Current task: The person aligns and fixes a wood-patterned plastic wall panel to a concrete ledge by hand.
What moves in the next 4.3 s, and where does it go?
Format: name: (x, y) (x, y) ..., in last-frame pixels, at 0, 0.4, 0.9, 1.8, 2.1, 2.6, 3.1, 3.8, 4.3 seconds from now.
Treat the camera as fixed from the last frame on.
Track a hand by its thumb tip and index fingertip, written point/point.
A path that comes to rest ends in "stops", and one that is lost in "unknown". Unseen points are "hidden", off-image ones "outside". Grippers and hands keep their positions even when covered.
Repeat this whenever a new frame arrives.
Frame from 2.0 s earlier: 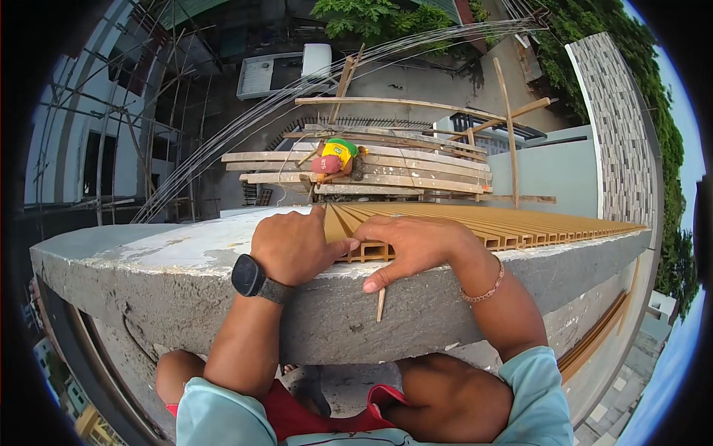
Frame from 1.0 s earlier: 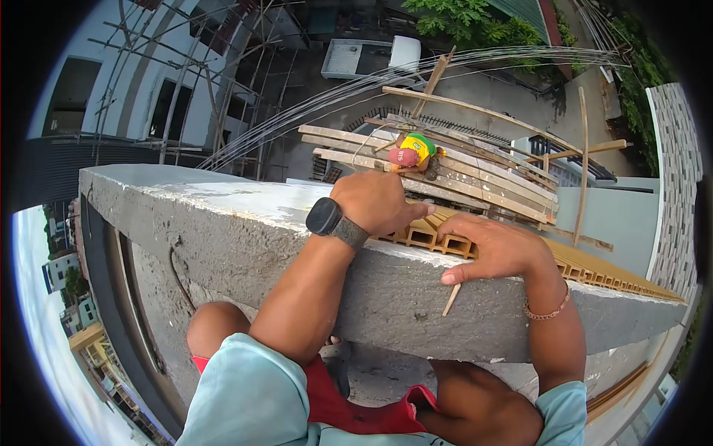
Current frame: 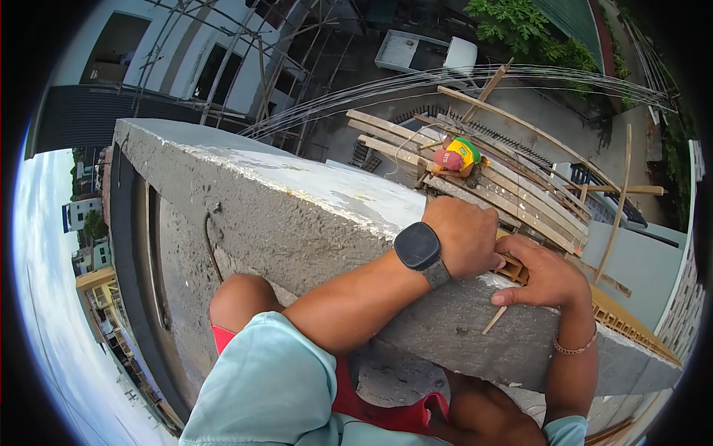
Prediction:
wood-patterned fluted plastic wall panel: (506, 259) (509, 259) (513, 264) (504, 250) (490, 227) (493, 230) (493, 230) (490, 236) (473, 228)
left hand: (497, 262)/(476, 226) (497, 264)/(474, 230) (500, 265)/(475, 232) (497, 270)/(471, 252) (496, 271)/(468, 243) (490, 269)/(462, 243) (490, 268)/(461, 239) (442, 121)/(414, 98) (421, 111)/(400, 103)

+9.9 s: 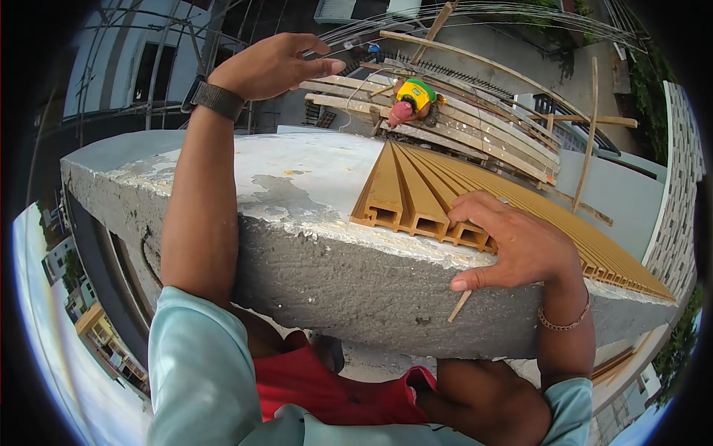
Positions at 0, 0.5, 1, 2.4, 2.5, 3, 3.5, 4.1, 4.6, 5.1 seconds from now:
left hand: (345, 70)/(319, 53) (345, 68)/(319, 55) (347, 71)/(318, 55) (347, 72)/(324, 52) (346, 72)/(323, 50) (345, 70)/(325, 49) (346, 71)/(324, 47) (347, 71)/(322, 60) (335, 64)/(311, 46) (338, 55)/(311, 34)

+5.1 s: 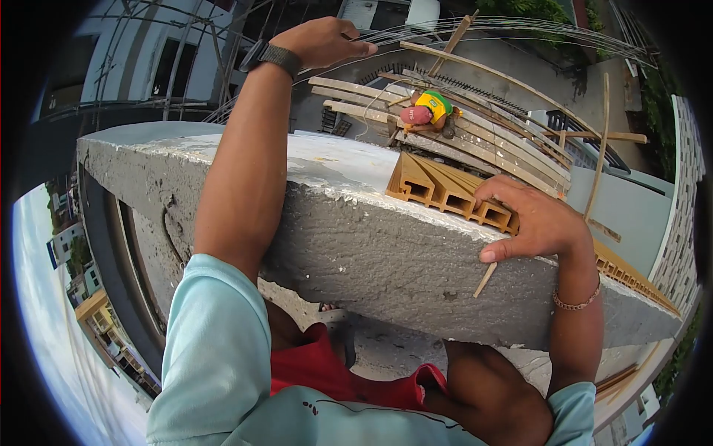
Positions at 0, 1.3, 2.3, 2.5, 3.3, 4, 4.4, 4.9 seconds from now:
left hand: (376, 52)/(350, 33) (227, 234)/(220, 195) (220, 228)/(215, 196) (220, 228)/(215, 196) unknown

